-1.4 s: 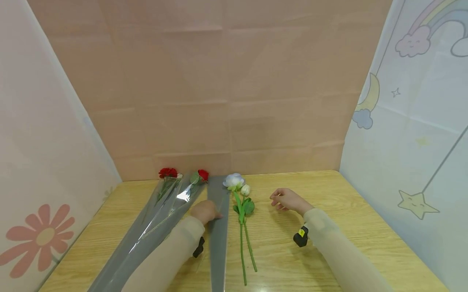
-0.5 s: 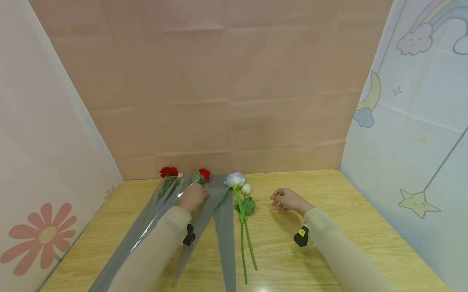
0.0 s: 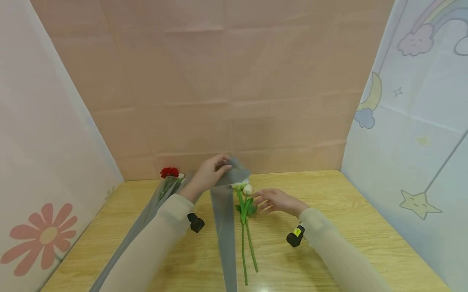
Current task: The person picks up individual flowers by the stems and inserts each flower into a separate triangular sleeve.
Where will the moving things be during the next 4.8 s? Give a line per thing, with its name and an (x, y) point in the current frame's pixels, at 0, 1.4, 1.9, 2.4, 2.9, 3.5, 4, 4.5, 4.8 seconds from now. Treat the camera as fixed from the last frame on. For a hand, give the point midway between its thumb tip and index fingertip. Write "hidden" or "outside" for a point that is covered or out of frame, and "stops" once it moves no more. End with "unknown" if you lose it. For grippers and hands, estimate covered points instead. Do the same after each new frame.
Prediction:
gray translucent triangular sleeve: (228, 176) (241, 195) (244, 187) (241, 187) (246, 190) (248, 186) (246, 186) (248, 199) (250, 201)
right hand: (260, 193) (277, 183) (260, 180) (266, 186) (264, 182) (271, 170) (277, 182) (271, 176) (276, 176)

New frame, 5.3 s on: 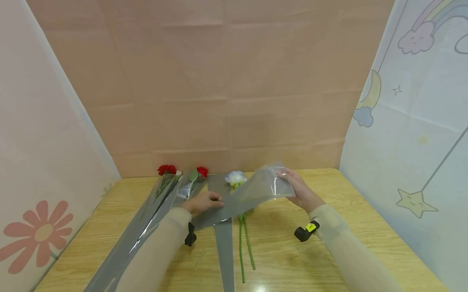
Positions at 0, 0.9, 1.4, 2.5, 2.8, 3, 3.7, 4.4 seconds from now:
left hand: (223, 208) (199, 187) (248, 202) (242, 197) (241, 199) stops
right hand: (279, 172) (272, 186) (270, 181) (270, 193) stops

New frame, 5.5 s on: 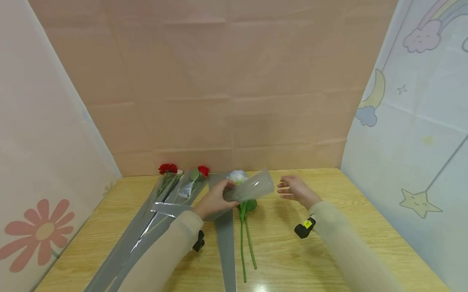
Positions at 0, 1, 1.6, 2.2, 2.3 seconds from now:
white tulip: (243, 213) (242, 213) (255, 209) (293, 161) (307, 151)
right hand: (283, 180) (246, 228) (256, 208) (292, 168) (303, 159)

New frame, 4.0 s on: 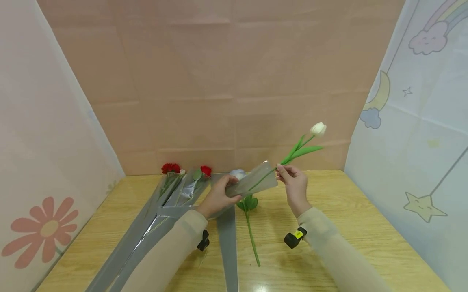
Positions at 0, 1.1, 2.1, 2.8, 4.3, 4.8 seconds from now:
gray translucent triangular sleeve: (247, 185) (245, 183) (245, 193) (244, 184) (246, 174) (245, 171)
white tulip: (289, 158) (272, 162) (272, 165) (271, 175) (249, 160) (250, 160)
left hand: (243, 192) (242, 190) (240, 184) (235, 179) (238, 162) (237, 163)
right hand: (282, 167) (266, 170) (268, 178) (273, 177) (272, 133) (279, 138)

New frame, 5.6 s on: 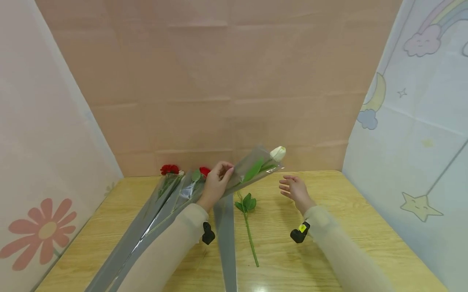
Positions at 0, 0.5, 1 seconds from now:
gray translucent triangular sleeve: (243, 174) (232, 161) (191, 158)
white tulip: (249, 175) (239, 161) (202, 152)
left hand: (236, 169) (224, 155) (185, 146)
right hand: (290, 179) (281, 190) (280, 190)

